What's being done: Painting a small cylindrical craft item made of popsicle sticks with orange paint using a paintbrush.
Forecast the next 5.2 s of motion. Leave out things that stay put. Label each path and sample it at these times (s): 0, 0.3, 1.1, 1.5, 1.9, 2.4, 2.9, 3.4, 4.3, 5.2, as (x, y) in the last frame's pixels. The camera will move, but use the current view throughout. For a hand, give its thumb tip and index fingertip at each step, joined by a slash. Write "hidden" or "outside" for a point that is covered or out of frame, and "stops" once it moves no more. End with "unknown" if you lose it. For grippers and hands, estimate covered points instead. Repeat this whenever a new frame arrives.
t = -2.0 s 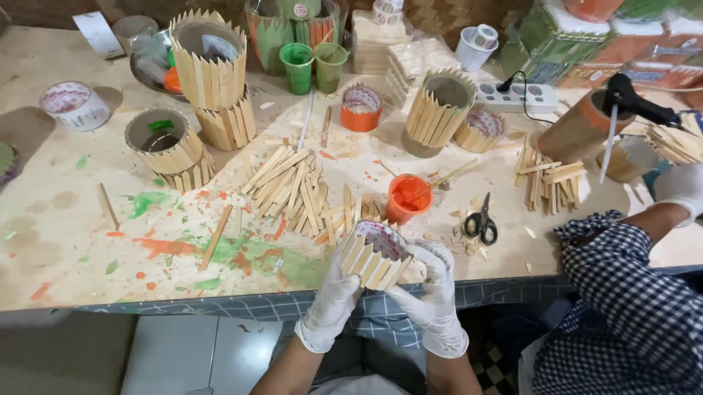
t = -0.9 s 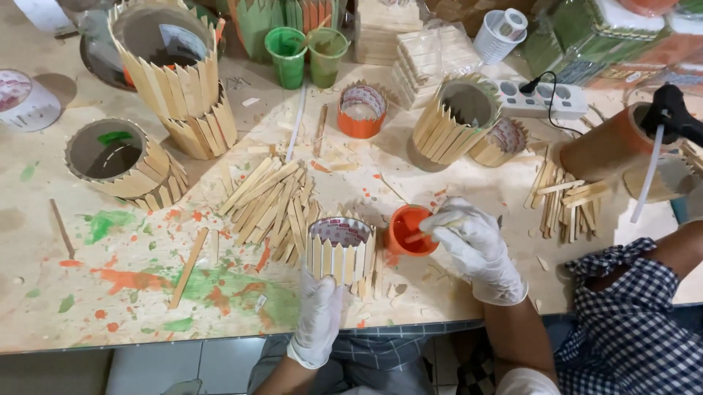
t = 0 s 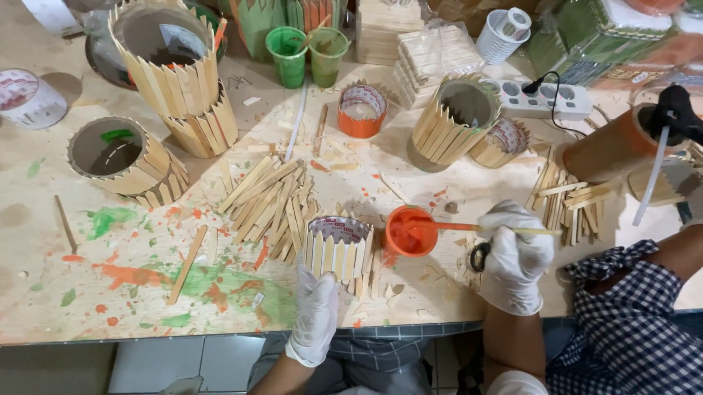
small popsicle-stick cylinder: (337, 249) (339, 250) (357, 232) (361, 234) (361, 237) (360, 237) (359, 237) stops
long orange-stained paintbrush: (478, 228) (473, 226) (504, 211) (495, 222) (487, 222) (477, 229) (478, 223) (468, 239) (473, 225) (486, 215)
left hand: (330, 275)/(307, 239) (332, 275)/(310, 236) (368, 256)/(327, 223) (373, 259)/(331, 225) (369, 266)/(335, 230) (368, 269)/(338, 227) (359, 265)/(330, 229) (360, 263)/(327, 227) (354, 264)/(324, 228) (342, 267)/(321, 229)
right hand: (500, 226)/(508, 227) (486, 228)/(482, 226) (563, 192)/(545, 197) (527, 207)/(504, 207) (526, 205)/(502, 205) (510, 211)/(491, 217) (528, 207)/(504, 211) (503, 222)/(480, 222) (515, 209)/(496, 213) (537, 205)/(513, 206)

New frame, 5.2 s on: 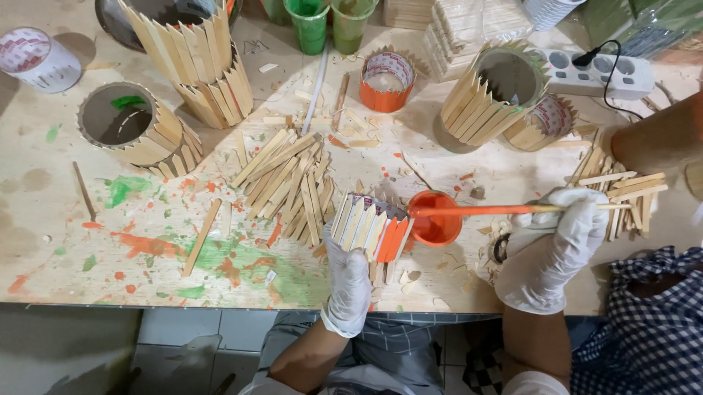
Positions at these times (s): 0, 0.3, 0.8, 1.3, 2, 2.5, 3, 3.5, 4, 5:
small popsicle-stick cylinder: (371, 228) (370, 228) (369, 228) (367, 227) (369, 227) (370, 228) (372, 227) (370, 228) (372, 221) (430, 128)
long orange-stained paintbrush: (518, 208) (522, 204) (500, 225) (507, 217) (494, 228) (515, 211) (509, 221) (509, 206) (538, 203) (569, 174)
left hand: (355, 256)/(335, 212) (352, 254)/(340, 205) (344, 255)/(337, 214) (339, 251)/(345, 206) (337, 247)/(352, 207) (337, 249)/(351, 209) (333, 244)/(351, 209) (333, 235)/(357, 207) (329, 234)/(362, 205) (391, 126)/(400, 140)
right hand: (582, 200)/(552, 199) (592, 198)/(565, 193) (543, 212)/(518, 211) (570, 200)/(544, 205) (541, 217)/(515, 214) (569, 206)/(548, 204) (576, 204)/(549, 204) (565, 200)/(547, 199) (603, 201)/(586, 195) (623, 171)/(602, 168)

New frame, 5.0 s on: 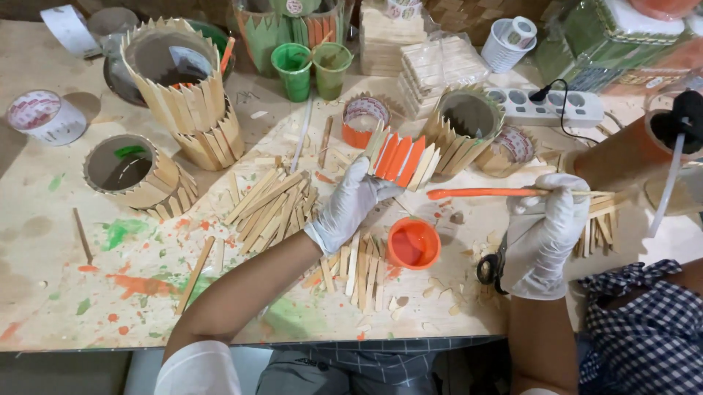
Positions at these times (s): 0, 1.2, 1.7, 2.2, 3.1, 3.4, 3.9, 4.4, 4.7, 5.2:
long orange-stained paintbrush: (521, 192) (511, 200) (537, 185) (515, 197) (516, 206) (512, 202) (521, 202) (521, 199) (536, 192) (528, 215)
left hand: (364, 158)/(375, 169) (379, 164)/(400, 146) (377, 164)/(400, 147) (375, 160)/(405, 148) (381, 170)/(386, 148) stops
right hand: (563, 186)/(548, 185) (557, 189)/(535, 188) (579, 187)/(556, 186) (555, 194)/(545, 195) (559, 203)/(550, 203) (551, 203)/(543, 203) (554, 203)/(550, 206) (557, 201)/(551, 203) (574, 194)/(568, 193) (556, 218)/(559, 218)

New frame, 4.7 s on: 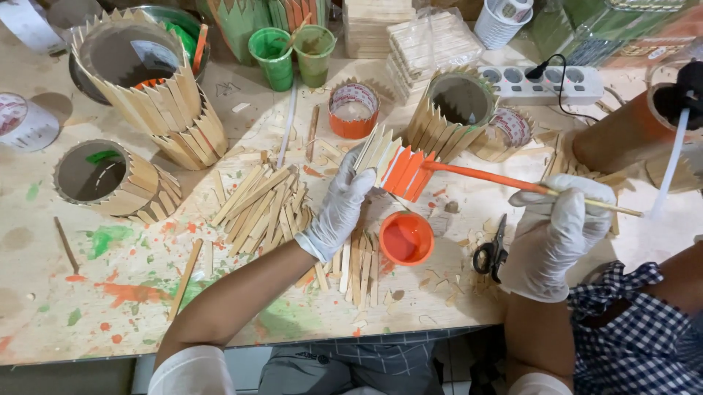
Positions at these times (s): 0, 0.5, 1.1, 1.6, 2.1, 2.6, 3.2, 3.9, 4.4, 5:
small popsicle-stick cylinder: (395, 163) (393, 163) (394, 164) (394, 165) (391, 166) (390, 169) (392, 174) (424, 187) (391, 178) (400, 185)
long orange-stained paintbrush: (533, 188) (524, 212) (516, 221) (507, 233) (519, 216) (543, 199) (540, 181) (539, 200) (587, 214) (562, 209)
left hand: (373, 170)/(369, 144) (373, 170)/(370, 141) (377, 172)/(371, 140) (373, 170)/(371, 140) (370, 169)/(371, 142) (357, 167)/(366, 149) (351, 155)/(390, 144) (375, 208)/(390, 203) (386, 214)/(389, 226) (394, 219)/(391, 216)
right hand: (573, 189)/(566, 188) (554, 215)/(557, 215) (545, 222)/(550, 220) (529, 248)/(523, 235) (549, 222)/(545, 216) (574, 219)/(576, 209) (556, 233)/(530, 196) (430, 233)/(534, 206) (520, 247)/(588, 229) (619, 213)/(586, 205)

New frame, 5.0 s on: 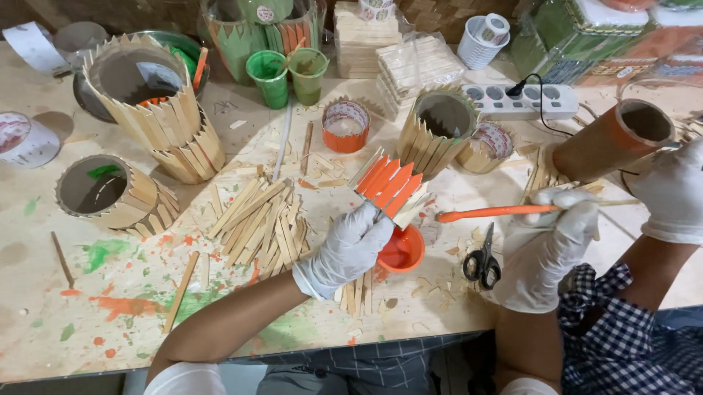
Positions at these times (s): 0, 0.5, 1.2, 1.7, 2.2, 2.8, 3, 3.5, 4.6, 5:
small popsicle-stick cylinder: (391, 190) (402, 200) (401, 199) (400, 199) (401, 198) (408, 203) stops
long orange-stained paintbrush: (538, 208) (506, 214) (506, 217) (531, 202) (552, 196) (498, 215) (539, 206) (537, 217) (553, 204) (540, 204)
left hand: (386, 222)/(384, 219) (396, 236)/(399, 229) (396, 235)/(411, 207) (396, 233)/(402, 230) (395, 233)/(391, 234) (407, 240)/(403, 251) (401, 238)/(424, 213) (405, 232)/(425, 198) (406, 233)/(416, 195) (408, 229)/(419, 191)
right hand: (587, 209)/(559, 204) (529, 198)/(524, 204) (518, 207)/(513, 205) (540, 195)/(532, 199) (572, 189)/(566, 192) (524, 189)/(521, 201) (553, 194)/(554, 194) (561, 200)/(558, 207) (568, 196)/(573, 191) (555, 191)/(561, 190)

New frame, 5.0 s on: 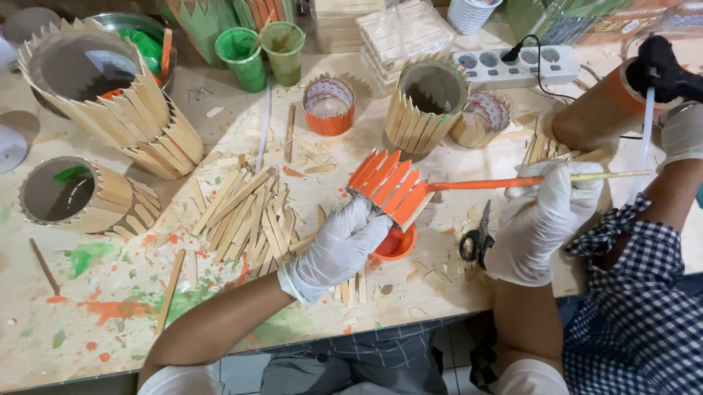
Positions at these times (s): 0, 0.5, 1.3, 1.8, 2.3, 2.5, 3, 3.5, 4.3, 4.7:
long orange-stained paintbrush: (537, 181) (515, 204) (514, 199) (523, 181) (526, 243) (541, 191) (511, 206) (529, 194) (511, 196) (541, 184)
left hand: (393, 219)/(404, 176) (388, 221)/(393, 169) (384, 216)/(387, 167) (382, 213)/(399, 187) (379, 210)/(393, 191) (380, 213)/(395, 176) (380, 214)/(389, 170) (380, 215)/(393, 169) stops
right hand: (553, 166)/(560, 165) (539, 175)/(540, 187) (539, 175)/(538, 185) (544, 169)/(528, 174) (533, 240)/(542, 255) (563, 189)/(565, 192) (528, 195)/(538, 194) (547, 180)/(549, 180) (528, 181)/(529, 187) (552, 180)/(560, 174)

